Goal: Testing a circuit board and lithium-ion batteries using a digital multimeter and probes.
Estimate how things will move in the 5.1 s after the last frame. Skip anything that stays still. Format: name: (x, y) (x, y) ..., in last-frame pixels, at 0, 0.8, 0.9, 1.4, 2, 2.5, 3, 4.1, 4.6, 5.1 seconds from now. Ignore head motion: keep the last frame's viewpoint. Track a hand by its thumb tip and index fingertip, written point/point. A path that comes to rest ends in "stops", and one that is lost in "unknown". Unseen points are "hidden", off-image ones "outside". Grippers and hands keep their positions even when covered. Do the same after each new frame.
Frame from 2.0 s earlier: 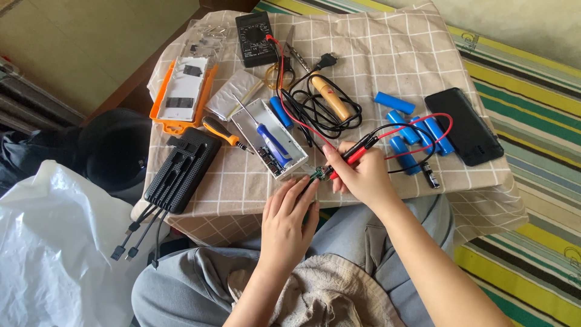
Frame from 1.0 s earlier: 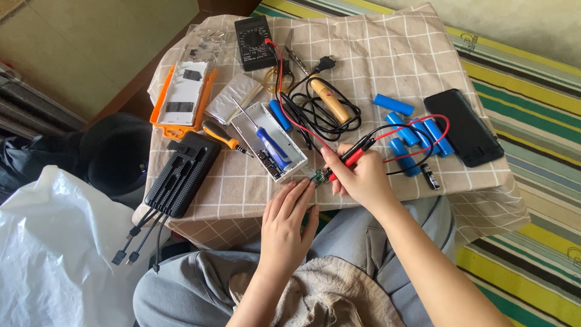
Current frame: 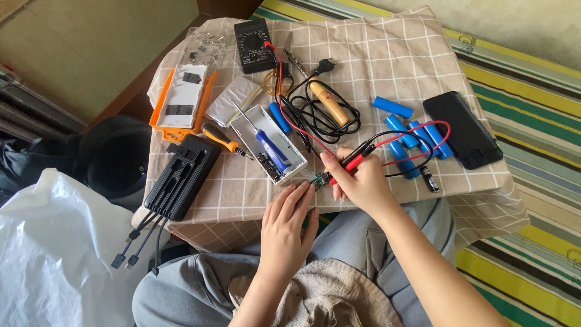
red and black multimeter probes: (351, 161) (349, 165) (352, 162) (363, 157) (366, 157) (356, 162) stops
small green circuit board: (316, 182) (316, 181) (316, 181) (315, 187) (304, 189) (306, 191) (310, 193) (315, 178) stops
left hand: (315, 211)/(311, 185) (316, 210)/(312, 185) (316, 210)/(313, 187) (312, 209)/(310, 184) (307, 207)/(289, 179) (315, 214)/(308, 201) (313, 219)/(310, 210) (314, 207)/(315, 187) stops
right hand: (324, 160)/(330, 178) (321, 165)/(329, 181) (324, 163)/(330, 177) (334, 152)/(334, 165) (335, 152)/(336, 162) (323, 163)/(326, 166) (324, 161)/(329, 173) (326, 160)/(333, 172) (330, 158)/(327, 169) (330, 158)/(327, 171)

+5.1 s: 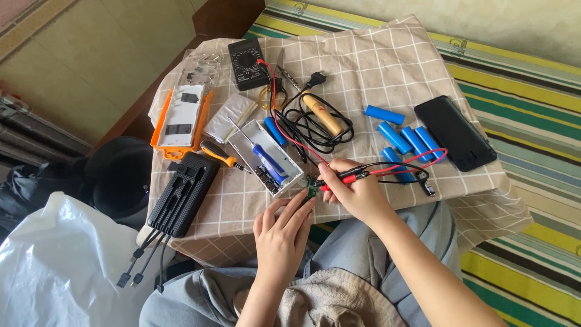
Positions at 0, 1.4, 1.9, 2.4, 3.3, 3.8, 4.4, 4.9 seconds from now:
left hand: (312, 219)/(312, 200) (310, 218)/(312, 200) (311, 219)/(311, 200) (311, 219)/(312, 200) (312, 217)/(303, 193) (311, 216)/(294, 192) stops
right hand: (323, 170)/(322, 183) (318, 175)/(320, 185) (317, 175)/(322, 188) (317, 176)/(320, 186) (316, 178)/(322, 181) (313, 185)/(322, 188) stops

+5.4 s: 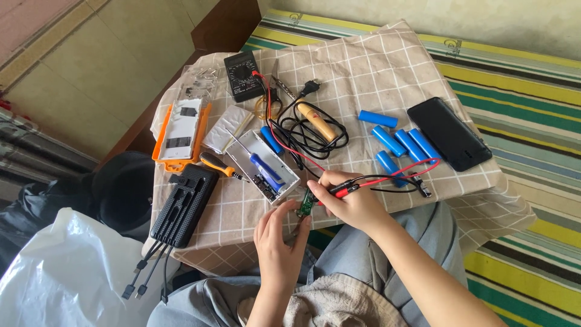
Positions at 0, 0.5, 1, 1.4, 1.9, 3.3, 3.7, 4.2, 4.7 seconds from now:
left hand: (310, 222)/(294, 202) (310, 222)/(299, 205) (311, 224)/(307, 211) stops
right hand: (312, 187)/(323, 200) (319, 177)/(328, 194) (315, 182)/(326, 197) (314, 184)/(324, 197) (316, 183)/(326, 196) (313, 187)/(323, 199) stops

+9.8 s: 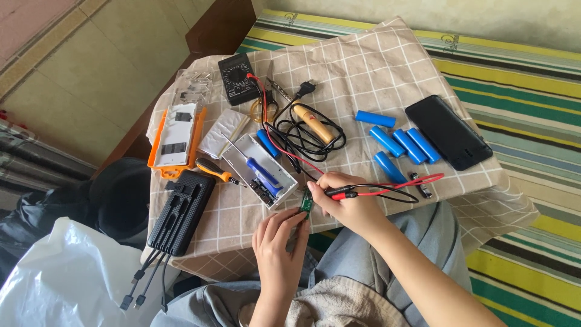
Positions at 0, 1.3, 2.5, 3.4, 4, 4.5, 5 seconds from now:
right hand: (311, 189)/(319, 200) (321, 177)/(331, 198) (318, 177)/(327, 196) (317, 178)/(327, 196) (314, 184)/(325, 199) (318, 180)/(328, 195) (314, 183)/(327, 201)

